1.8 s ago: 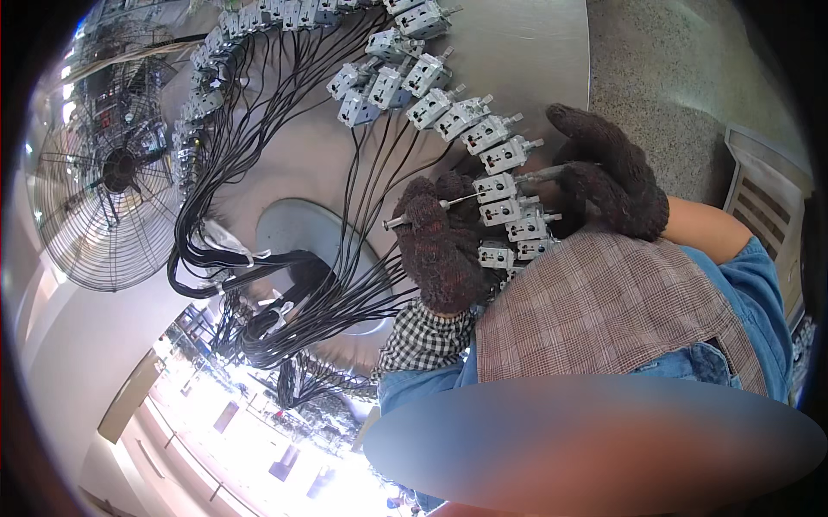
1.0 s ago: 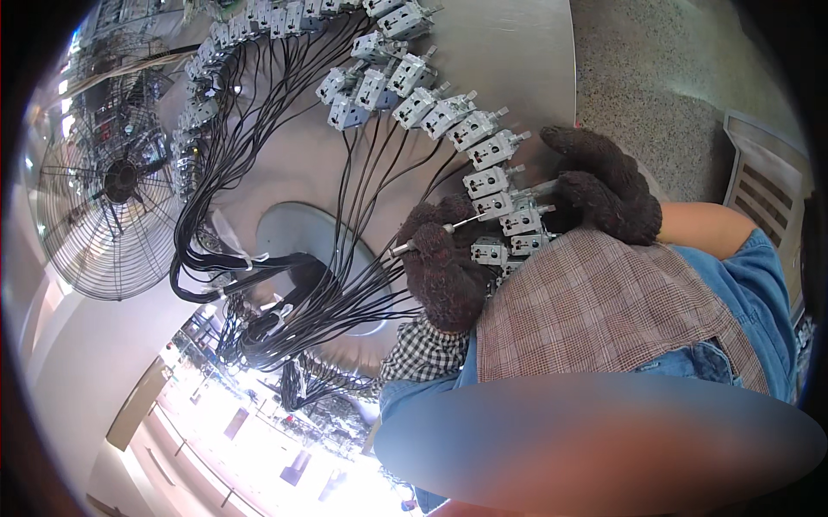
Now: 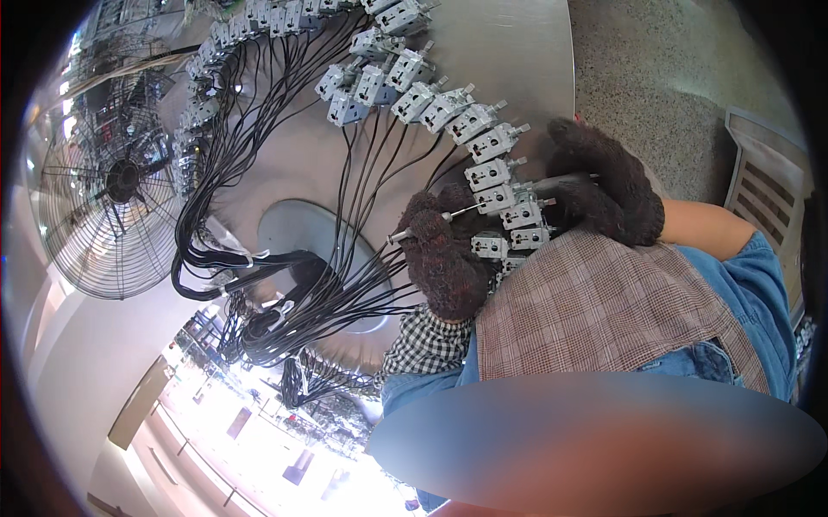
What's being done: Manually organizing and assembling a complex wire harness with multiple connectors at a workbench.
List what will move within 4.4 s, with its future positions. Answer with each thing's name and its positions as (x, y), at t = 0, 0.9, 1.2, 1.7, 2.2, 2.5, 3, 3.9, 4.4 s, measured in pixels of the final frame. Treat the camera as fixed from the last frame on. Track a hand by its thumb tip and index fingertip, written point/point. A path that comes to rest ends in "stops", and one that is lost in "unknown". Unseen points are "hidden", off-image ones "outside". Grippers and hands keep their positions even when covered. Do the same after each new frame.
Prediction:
silver precision screwdriver: (436, 221) (439, 223) (435, 222) (436, 220) (435, 218) (434, 218) (434, 219) (443, 215) (402, 160)
gray-handled screwdriver: (549, 184) (542, 185) (544, 183) (546, 185) (547, 184) (546, 184) (544, 186) (472, 192) hidden
black wire harness with metal connectors: (375, 163) (375, 163) (375, 163) (375, 163) (375, 163) (375, 163) (375, 163) (375, 169) (341, 146)
left hand: (422, 215)/(449, 188) (430, 217)/(457, 193) (417, 212)/(456, 187) (415, 215)/(456, 191) (416, 212)/(461, 185) (424, 216)/(463, 182) (423, 211)/(463, 178) (466, 208)/(462, 178) (412, 148)/(413, 127)
right hand: (571, 185)/(555, 135) (569, 174)/(539, 153) (568, 174)/(540, 145) (567, 185)/(542, 146) (569, 189)/(544, 146) (566, 186)/(544, 143) (569, 188)/(544, 145) (509, 195)/(479, 176) (440, 94)/(410, 83)

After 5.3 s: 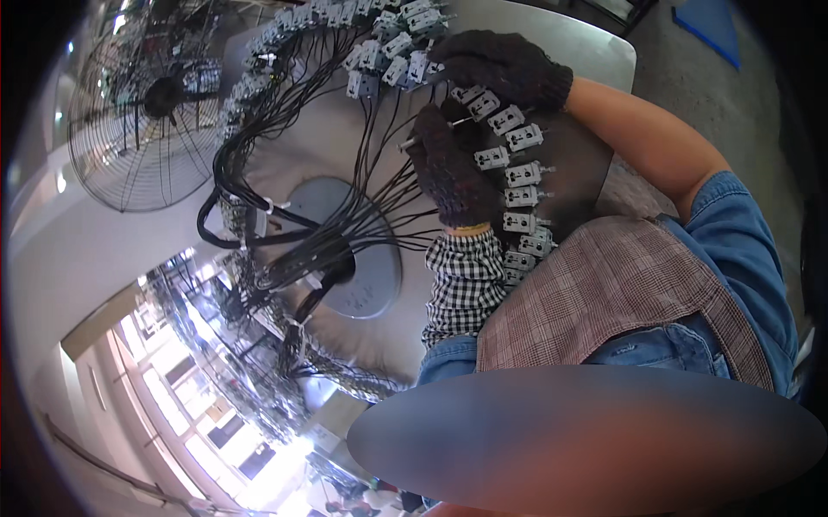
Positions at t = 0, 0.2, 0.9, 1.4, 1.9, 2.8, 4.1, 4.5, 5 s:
silver precision screwdriver: (437, 132) (434, 138) (430, 159) (432, 166) (431, 170) (429, 173) (421, 178) (417, 176) (415, 175)
gray-handled screwdriver: hidden hidden (536, 112) (528, 115) (528, 119) (521, 116) (520, 125) stops
black wire harness with metal connectors: (383, 140) (371, 138) (345, 134) stops
left hand: (472, 130)/(440, 106) (427, 130)/(452, 116) (414, 163)/(429, 134) (419, 167)/(431, 147) (412, 171)/(421, 148) (413, 171)/(421, 151) (407, 172)/(417, 152) (402, 179)/(416, 154) (399, 166)/(418, 148)
right hand: (463, 63)/(441, 51) (475, 67)/(451, 53) (566, 99)/(544, 83) (549, 109)/(525, 81) (550, 113)/(527, 87) (539, 107)/(516, 82) (532, 95)/(516, 97) (528, 91)/(511, 92) (531, 101)/(509, 81)

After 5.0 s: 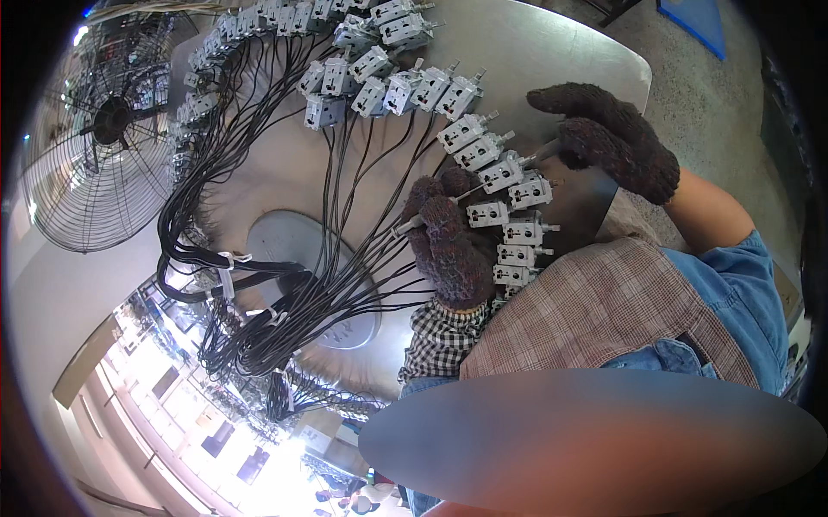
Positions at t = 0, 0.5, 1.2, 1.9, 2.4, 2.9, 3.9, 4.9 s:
gray-handled screwdriver: (547, 150) (546, 152) (548, 148) (565, 175) (555, 178) (556, 183) stops
left hand: (424, 203)/(441, 176) (442, 203)/(448, 174) (426, 209)/(440, 178) (424, 220)/(442, 191) (442, 222)/(453, 201) (440, 223)/(453, 190) (443, 216)/(466, 193) (435, 215)/(461, 190)
right hand: (566, 127)/(539, 99) (559, 118)/(538, 111) (571, 130)/(545, 94) (595, 158)/(572, 127) (583, 162)/(561, 135) (581, 172)/(561, 140) (586, 166)/(564, 145) (585, 187)/(563, 158)

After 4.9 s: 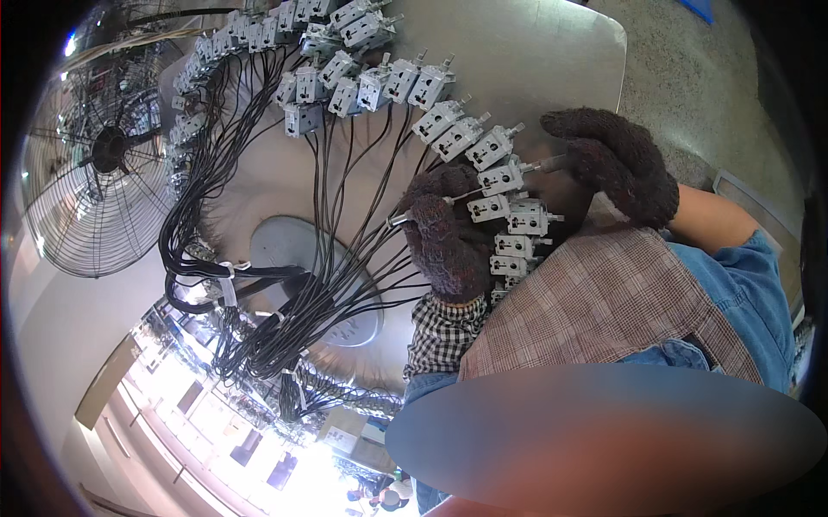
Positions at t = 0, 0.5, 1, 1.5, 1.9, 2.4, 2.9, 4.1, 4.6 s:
silver precision screwdriver: (437, 206) (440, 204) (432, 222) (432, 224) (435, 221) (432, 216) (433, 210) (432, 211) (442, 228)
gray-handled screwdriver: (550, 163) (557, 163) (556, 176) (537, 180) (540, 184) (543, 183) (546, 180) (550, 179) (585, 182)
left hand: (426, 202)/(452, 174) (426, 203)/(442, 174) (429, 213)/(443, 188) (422, 228)/(436, 199) (426, 233)/(428, 187) (421, 219)/(439, 189) (423, 204)/(438, 184) (429, 209)/(442, 184) (429, 230)/(439, 201)
right hand: (579, 159)/(554, 131) (588, 155)/(565, 118) (593, 177)/(578, 138) (566, 181)/(550, 150) (570, 184)/(548, 149) (567, 186)/(551, 158) (571, 183)/(560, 146) (577, 184)/(563, 137) (611, 193)/(608, 159)

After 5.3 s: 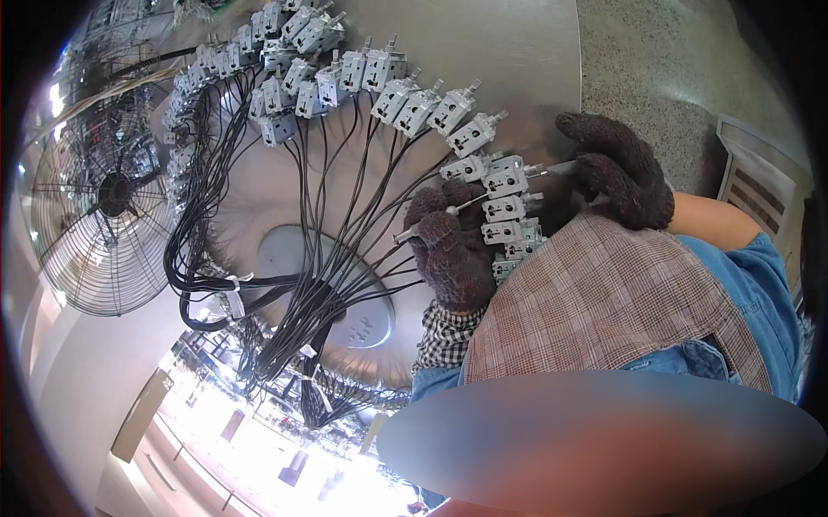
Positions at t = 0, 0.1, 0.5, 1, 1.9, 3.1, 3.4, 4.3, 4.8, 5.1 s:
gray-handled screwdriver: (559, 168) (559, 167) (557, 171) (559, 167) (556, 165) (555, 164) (561, 163) (556, 197) stops
right hand: (584, 184)/(578, 152) (580, 181)/(578, 156) (587, 183)/(567, 146) (578, 192)/(572, 154) (584, 161)/(564, 121) (580, 163)/(558, 119) (591, 168)/(576, 129) (581, 208)/(563, 163) (584, 195)/(565, 154) (585, 192)/(567, 153)

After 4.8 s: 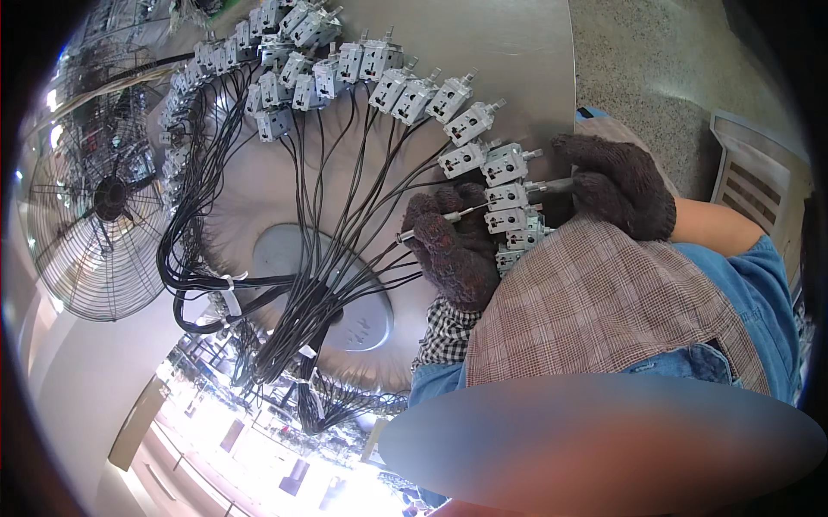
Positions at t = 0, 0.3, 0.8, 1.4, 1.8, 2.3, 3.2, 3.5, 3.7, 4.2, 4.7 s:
silver precision screwdriver: (444, 221) (445, 219) (448, 216) (445, 218) (450, 238) (444, 243) (392, 142) (404, 188) (414, 203) stops
gray-handled screwdriver: (556, 186) (557, 185) (557, 183) (558, 184) (565, 191) (522, 172) (409, 33) (499, 108) (518, 133) (517, 146) (517, 144)
black wire harness with metal connectors: (318, 163) (318, 163) (318, 163) (318, 163) (318, 163) (316, 164) (295, 145) (295, 170) stops
left hand: (429, 223)/(435, 198) (427, 222)/(427, 196) (433, 218)/(442, 193) (417, 224)/(438, 192) (431, 244)/(444, 229) (427, 244)/(445, 241) (369, 143)/(373, 123) (381, 186)/(402, 186) (390, 201)/(414, 192) (403, 220)/(414, 202) (397, 217)/(407, 196)
right hand: (581, 187)/(560, 146) (582, 184)/(563, 146) (579, 185)/(560, 156) (580, 187)/(561, 144) (595, 188)/(578, 154) (540, 189)/(521, 163) (434, 16)/(399, 14) (524, 83)/(498, 71) (543, 108)/(520, 93) (551, 145)/(527, 114) (541, 150)/(515, 122)

